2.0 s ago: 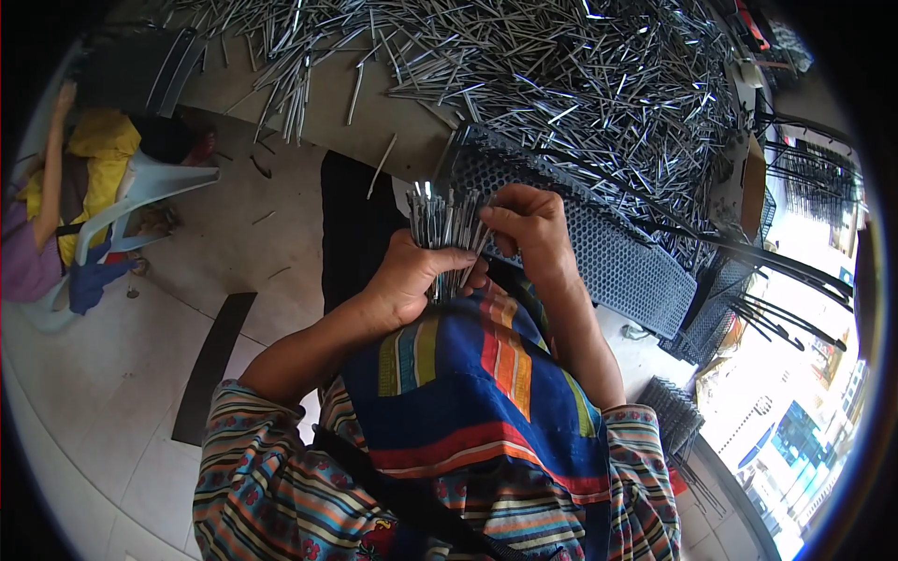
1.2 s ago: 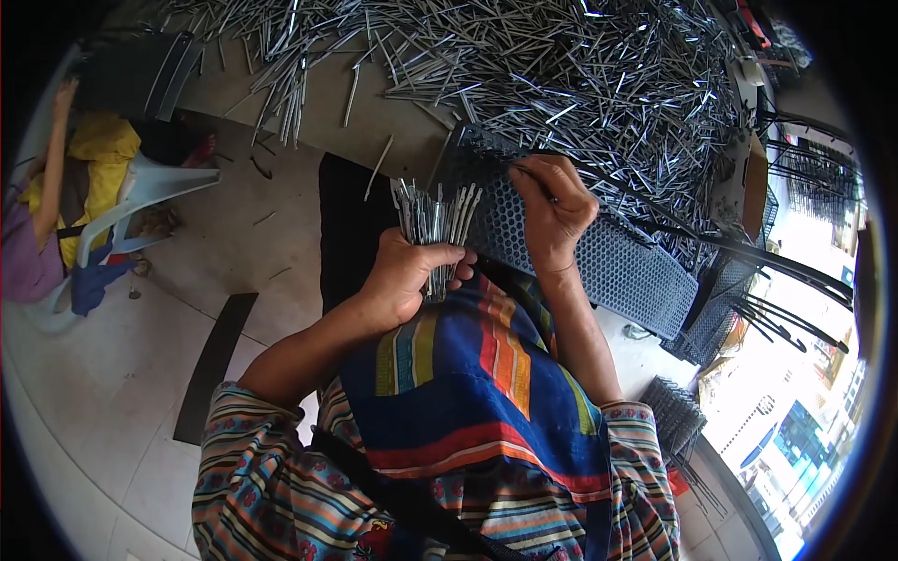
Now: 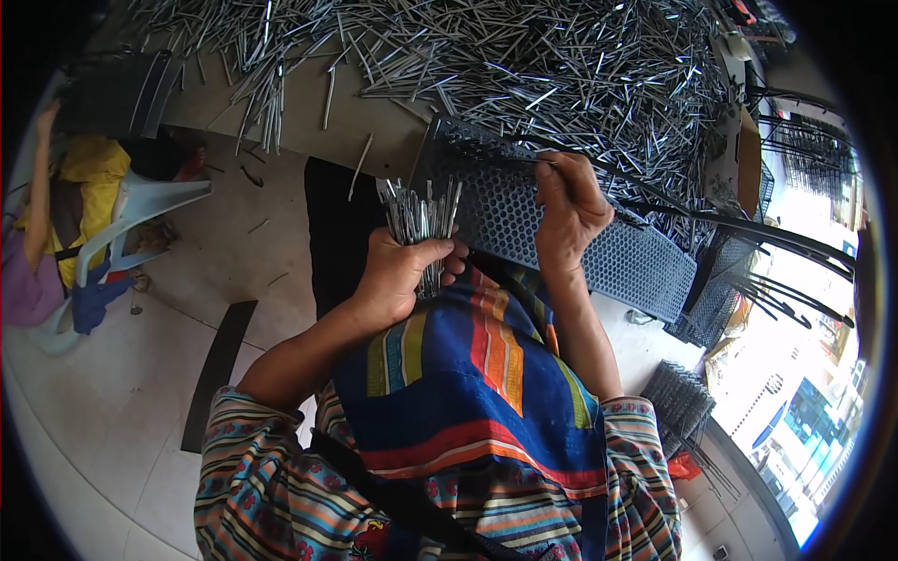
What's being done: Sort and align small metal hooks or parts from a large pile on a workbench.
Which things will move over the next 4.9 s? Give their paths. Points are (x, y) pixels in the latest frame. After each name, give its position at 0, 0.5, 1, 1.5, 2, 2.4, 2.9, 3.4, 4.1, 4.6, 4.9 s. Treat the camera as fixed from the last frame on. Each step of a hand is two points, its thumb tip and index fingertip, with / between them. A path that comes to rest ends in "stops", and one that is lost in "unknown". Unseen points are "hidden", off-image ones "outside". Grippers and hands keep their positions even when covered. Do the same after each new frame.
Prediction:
bundle of thin metal strips: (422, 226) (425, 227) (431, 231) (437, 274) (434, 278) (436, 248) (441, 241) (435, 242) (450, 242) (451, 236) (452, 232)
left hand: (448, 245)/(454, 234) (450, 244)/(456, 239) (456, 252)/(463, 242) (457, 300)/(463, 288) (459, 298)/(463, 286) (459, 274)/(464, 263) (461, 266)/(470, 256) (457, 266)/(464, 259) (472, 266)/(480, 256) (475, 257)/(480, 256) (476, 254)/(480, 256)
right hand: (543, 168)/(544, 159) (515, 171)/(516, 157) (498, 181)/(507, 157) (503, 159)/(502, 137) (502, 197)/(514, 176) (501, 156)/(506, 150) (502, 202)/(508, 183) (504, 156)/(508, 147) (489, 225)/(486, 223) (544, 177)/(551, 167) (533, 177)/(535, 165)

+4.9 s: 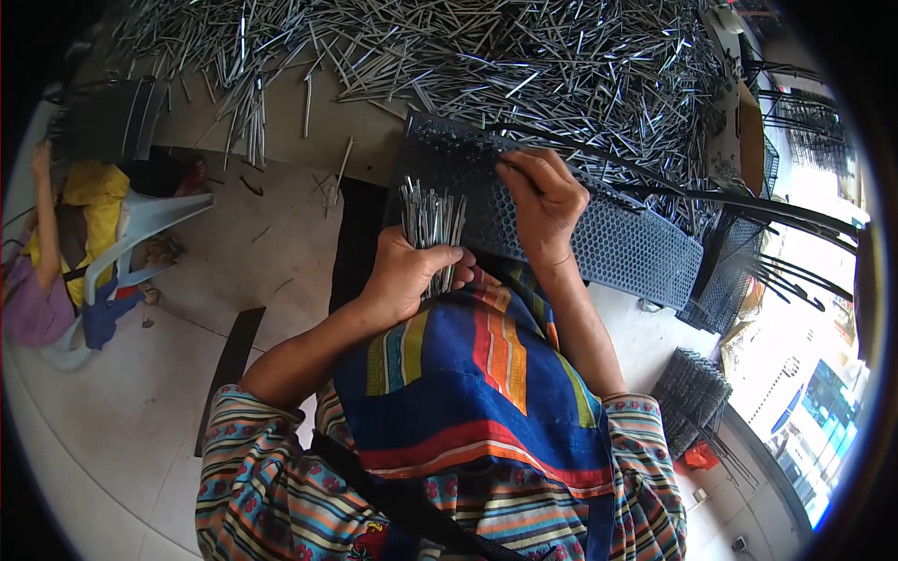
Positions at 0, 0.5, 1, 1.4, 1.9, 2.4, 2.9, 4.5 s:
bundle of thin metal strips: (434, 230) (432, 229) (435, 231) (432, 239) (442, 256) (447, 240) (445, 233) (464, 236)
left hand: (460, 251)/(464, 252) (458, 250)/(461, 248) (463, 254)/(467, 247) (460, 261)/(465, 246) (461, 282)/(469, 269) (472, 263)/(478, 256) (472, 256)/(477, 247) (484, 255)/(490, 252)
right hand: (512, 166)/(513, 154) (504, 157)/(505, 147) (495, 181)/(500, 171) (516, 201)/(515, 197) (554, 180)/(555, 173) (524, 179)/(526, 170) (512, 167)/(513, 155) (552, 179)/(556, 169)

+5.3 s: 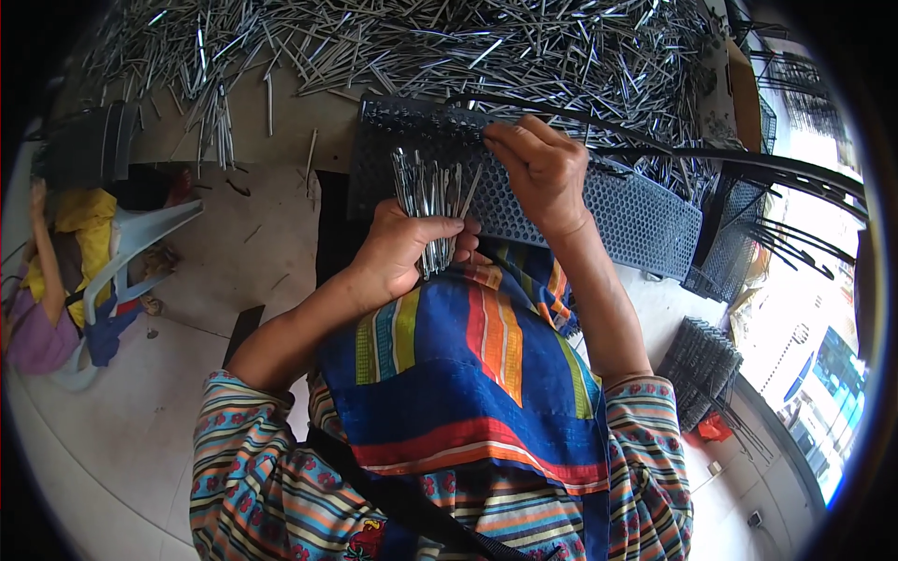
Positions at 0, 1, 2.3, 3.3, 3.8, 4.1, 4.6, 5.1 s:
bundle of thin metal strips: (432, 205) (440, 212) (461, 249) (471, 243) (457, 222) (462, 216) stops
small pinch of metal strips: hidden hidden (529, 232) (577, 215) hidden hidden hidden hidden
left hand: (459, 224)/(467, 215) (471, 231)/(475, 221) (465, 281)/(482, 268) (483, 272)/(489, 262) (481, 246)/(486, 235) (485, 239)/(491, 229) (491, 238)/(496, 228) (489, 239)/(495, 223)
right hand: (502, 140)/(499, 127) (529, 175)/(527, 177) (553, 204)/(551, 214) (595, 203)/(596, 202) (567, 158)/(572, 153) (561, 151)/(568, 144) (536, 154)/(539, 148) (578, 174)/(576, 170)

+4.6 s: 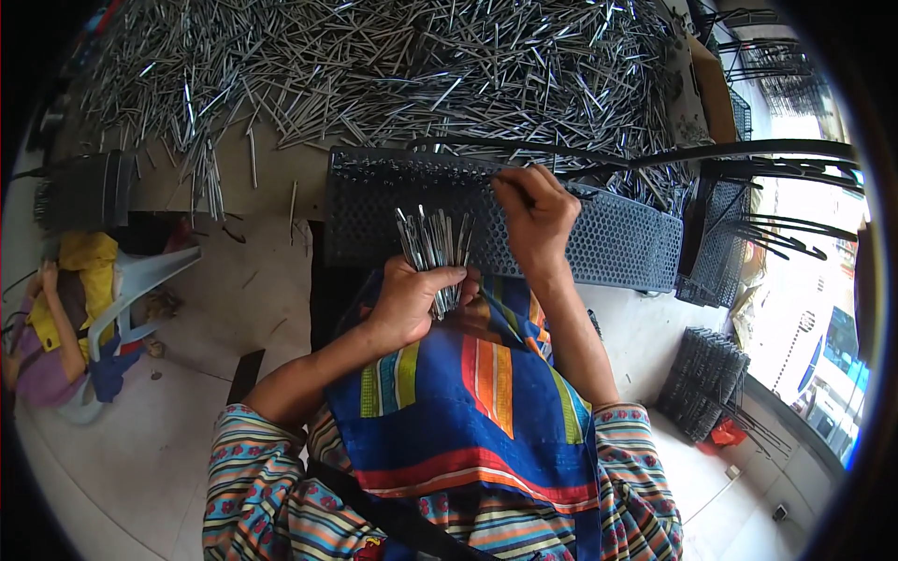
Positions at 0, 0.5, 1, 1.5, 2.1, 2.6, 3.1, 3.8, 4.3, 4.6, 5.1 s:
right hand: (499, 188)/(501, 182) (541, 203)/(539, 199) (534, 190)/(541, 181) (526, 188)/(529, 175) (524, 193)/(512, 162) (500, 241)/(501, 243) (545, 196)/(547, 190) (550, 190)/(553, 183) (525, 206)/(527, 188) (486, 237)/(486, 235) (507, 188)/(505, 179)

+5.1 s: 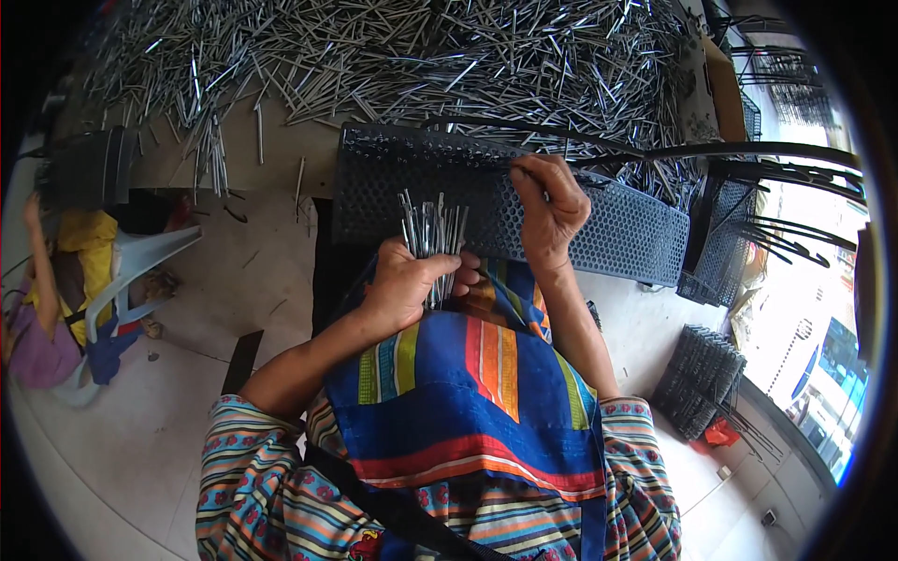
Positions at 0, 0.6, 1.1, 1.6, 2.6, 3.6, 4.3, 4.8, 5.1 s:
bundle of thin metal strips: (434, 240) (432, 236) (431, 233) (431, 234) (432, 233) (429, 242) (429, 271) (414, 262) (411, 250)
left hand: (456, 257)/(464, 250) (457, 250)/(462, 244) (456, 251)/(462, 238) (454, 251)/(462, 242) (455, 251)/(463, 245) (458, 259)/(466, 248) (442, 290)/(453, 284) (435, 275)/(445, 277) (431, 261)/(440, 260)
right hand: (520, 170)/(519, 161) (507, 163)/(508, 152) (508, 184)/(513, 170) (514, 172)/(516, 168) (506, 171)/(508, 161) (498, 224)/(499, 221) (541, 178)/(542, 171) (519, 173)/(523, 163) (505, 185)/(509, 177)

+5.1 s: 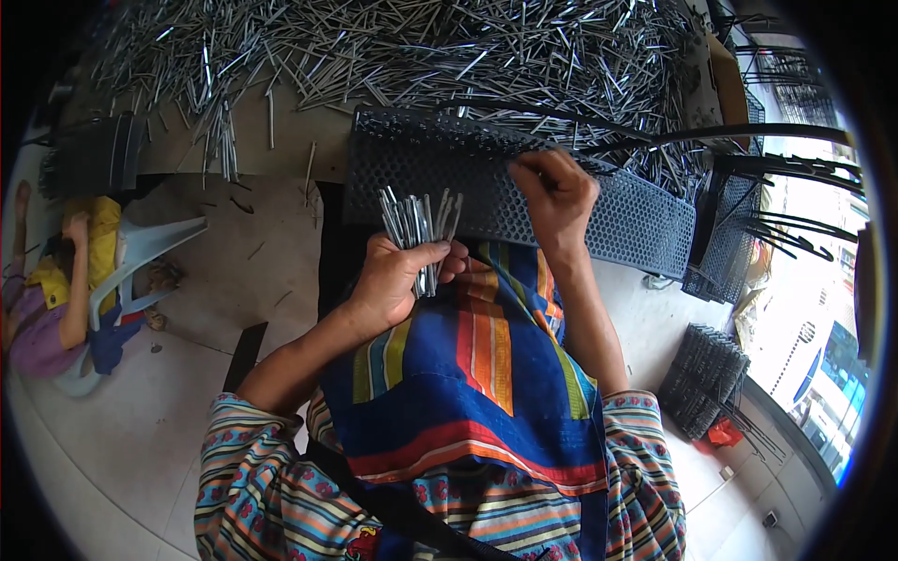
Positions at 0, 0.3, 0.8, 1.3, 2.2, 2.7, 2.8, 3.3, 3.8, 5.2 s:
bundle of thin metal strips: (422, 233) (404, 230) (357, 230) (369, 242) (352, 227) (355, 229) (362, 227) (367, 228) (364, 223) (381, 234)
left hand: (442, 244)/(451, 243) (439, 240)/(445, 231) (384, 230)/(393, 224) (392, 263)/(403, 253) (374, 235)/(382, 224) (376, 230)/(385, 217) (380, 234)/(390, 219) (388, 240)/(396, 226) (387, 235)/(393, 222) (401, 245)/(408, 235)
right hand: (515, 170)/(520, 163) (452, 207)/(453, 209) (399, 191)/(399, 191) (392, 134)/(387, 123) (381, 143)/(385, 132) (428, 133)/(430, 128) (423, 128)/(426, 120) (411, 131)/(410, 120) (391, 134)/(390, 125) (431, 132)/(433, 120)

